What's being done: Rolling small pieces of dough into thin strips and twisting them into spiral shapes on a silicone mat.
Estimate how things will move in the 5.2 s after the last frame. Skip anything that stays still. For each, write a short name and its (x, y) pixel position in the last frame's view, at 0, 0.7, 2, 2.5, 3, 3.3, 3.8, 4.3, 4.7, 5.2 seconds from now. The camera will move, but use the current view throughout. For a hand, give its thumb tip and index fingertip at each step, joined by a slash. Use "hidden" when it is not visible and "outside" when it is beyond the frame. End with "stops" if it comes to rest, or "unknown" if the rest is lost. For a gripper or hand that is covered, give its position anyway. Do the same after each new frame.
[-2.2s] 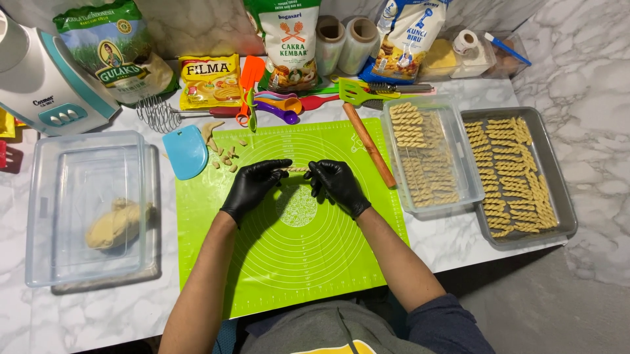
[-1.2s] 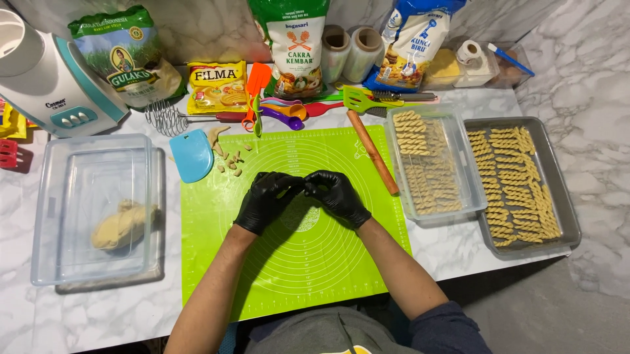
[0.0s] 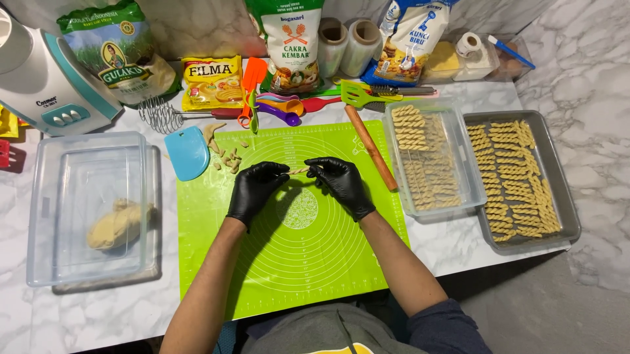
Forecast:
twisted dough strip: (299, 171) (313, 174) (413, 152) (413, 144) (413, 157) stops
blue dough scraper: (187, 152) (187, 152) (187, 152) (187, 152) (188, 149) (189, 148) (174, 138) (282, 177) (241, 151) (246, 148)
small portion of dough scraps: (224, 151) (224, 151) (224, 151) (224, 151) (224, 151) (224, 151) (224, 151) (224, 151) (202, 141) (205, 147)
left hand: (292, 181)/(290, 171) (292, 181)/(299, 171) (282, 173)/(288, 166) (279, 172)/(281, 165) (221, 168)/(179, 141) (217, 154)/(177, 138) (174, 146)/(173, 134) (280, 169)/(277, 154) (230, 150)/(216, 127) (215, 149)/(198, 150)
right hand: (308, 170)/(307, 161) (317, 173)/(315, 165) (412, 157)/(412, 147) (412, 154)/(409, 145) (284, 202)/(276, 187) (285, 197)/(278, 186) (290, 194)/(283, 182) (290, 179)/(290, 170) (265, 161)/(249, 147) (274, 158)/(258, 140)

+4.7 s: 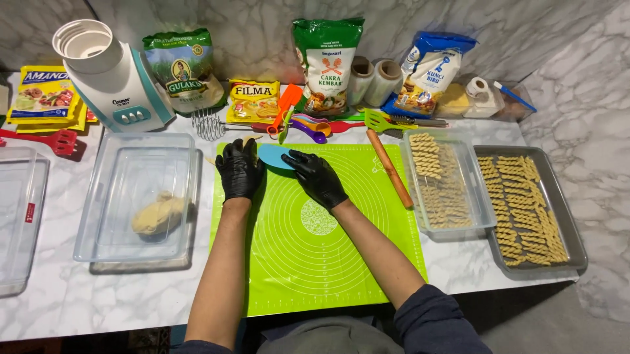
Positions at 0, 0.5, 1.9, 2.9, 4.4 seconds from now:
small portion of dough scraps: (239, 148) (240, 155) (248, 165) hidden (294, 188)
clear plastic lid: (137, 196) (137, 196) (137, 196) (137, 196) (118, 180)
left hand: (261, 160)/(251, 139) (246, 159)/(232, 158) (252, 165)/(253, 161) (303, 175)/(302, 146) (116, 237)/(101, 239)
right hand: (295, 170)/(283, 156) (303, 167)/(291, 150) (298, 161)/(301, 144) (289, 180)/(283, 183) (290, 174)/(279, 190)

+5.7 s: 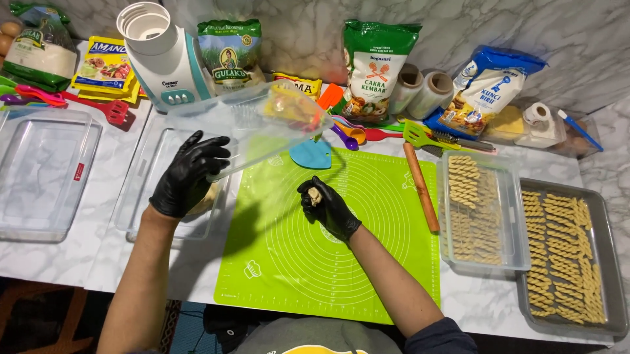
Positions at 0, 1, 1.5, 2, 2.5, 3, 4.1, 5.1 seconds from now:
small portion of dough scraps: (314, 196) (313, 195) (313, 197) (320, 207) (327, 218) (328, 221) (332, 217) (370, 208)
clear plastic lid: (251, 130) (285, 133) stops
large dough lump: (202, 202) (200, 191) (185, 178) (299, 221) (292, 221) (306, 212) (286, 211) (303, 213)
left hand: (221, 165)/(226, 168) (212, 206)/(202, 174) (201, 188)/(191, 165) (297, 230)/(292, 192) (288, 233)/(282, 204) (302, 228)/(298, 205) (319, 219)/(326, 210) (308, 224)/(299, 201)
right hand: (314, 179)/(300, 189) (314, 179)/(300, 189) (313, 180)/(298, 189) (302, 212)/(297, 193) (319, 211)/(316, 216) (311, 229)/(313, 202) (327, 220)/(329, 220) (368, 198)/(360, 192)

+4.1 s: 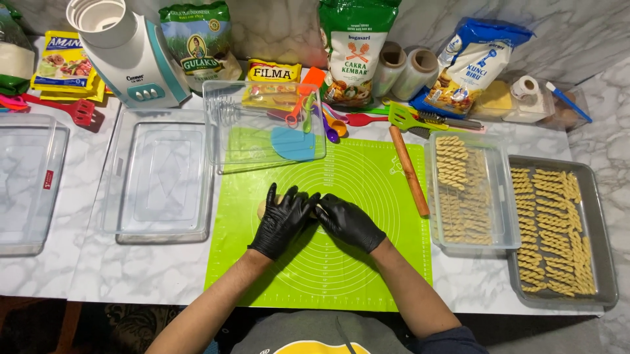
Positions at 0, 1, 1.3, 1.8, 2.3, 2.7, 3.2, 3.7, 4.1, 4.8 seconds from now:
small portion of dough scraps: (319, 208) (357, 197) (337, 209) (332, 203) (330, 201) (331, 202) (332, 204) (333, 204) (332, 205) (319, 198)
clear plastic lid: (265, 125) (265, 125) (265, 125) (265, 125) (265, 122) (206, 112) (138, 184) (151, 169) stops
large dough lump: (270, 206) (288, 207) (282, 208) (168, 171) (158, 180) stops
left hand: (306, 211)/(313, 201) (295, 216)/(285, 194) (286, 217)/(288, 194) (173, 179)/(163, 159) (216, 108)/(201, 109) (146, 121)/(147, 113) (113, 235)/(71, 222) (139, 216)/(111, 212) (174, 203)/(126, 189) (314, 225)/(300, 184)
right hand: (313, 213)/(316, 211) (354, 187)/(345, 181) (318, 209)/(325, 216) (318, 201)/(316, 197) (317, 199)/(312, 188) (317, 198)/(314, 196) (319, 202)/(316, 201) (319, 202)/(317, 200) (319, 202)/(317, 200) (324, 188)/(314, 186)

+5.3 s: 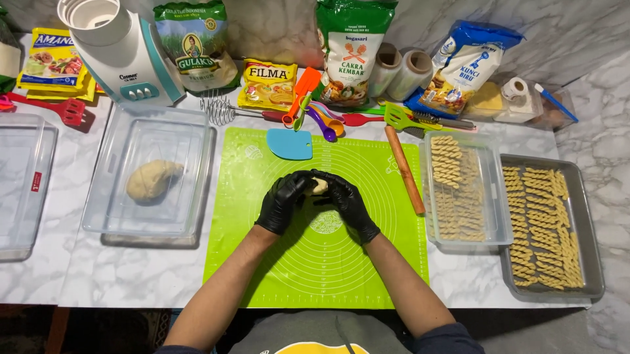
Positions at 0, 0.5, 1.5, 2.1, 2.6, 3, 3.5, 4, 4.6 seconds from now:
small portion of dough scraps: (319, 186) (317, 183) (319, 185) (325, 192) (326, 192) (311, 187) (336, 205) (334, 212) (330, 220)
left hand: (311, 193)/(316, 178) (321, 188)/(317, 185) (325, 194)/(317, 174) (326, 199)/(316, 177) (320, 196)/(323, 173) (327, 195)/(308, 176) (345, 220)/(344, 188) (326, 210)/(328, 185) (311, 194)/(331, 185)
right hand: (325, 181)/(316, 170) (318, 190)/(322, 174) (326, 183)/(327, 170) (330, 183)/(314, 190) (310, 188)/(313, 184) (312, 209)/(317, 181) (337, 193)/(326, 195) (323, 210)/(324, 183) (340, 211)/(336, 193)

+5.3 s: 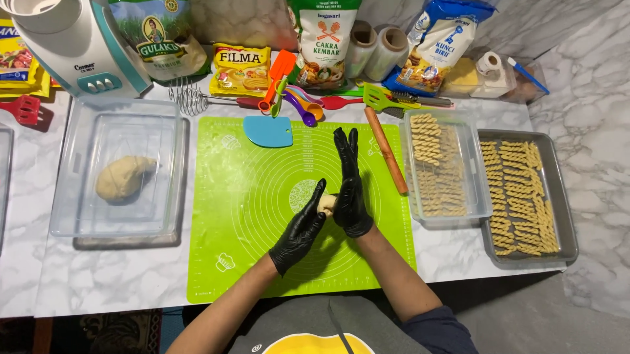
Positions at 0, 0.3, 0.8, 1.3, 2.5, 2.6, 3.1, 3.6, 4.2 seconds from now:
small portion of dough scraps: (327, 205) (321, 206) (311, 194) (315, 202) (309, 199) stops
wooden rolling pin: (386, 150) (386, 150) (386, 150) (386, 150) (324, 183) (317, 197) (311, 191) (306, 211) (307, 196)
left hand: (330, 210)/(336, 194) (331, 213)/(320, 180) (321, 206)/(313, 175) (311, 211)/(314, 187) (277, 181)/(279, 159) (283, 185)/(285, 161) (291, 184)/(285, 159) (292, 220)/(281, 189) (288, 191)/(280, 164)
right hand: (345, 182)/(331, 148) (329, 192)/(322, 146) (314, 191)/(307, 181) (318, 209)/(318, 194) (341, 195)/(333, 177) (333, 203)/(321, 188) (331, 167)/(331, 146) (327, 202)/(327, 171) (324, 181)/(329, 152)

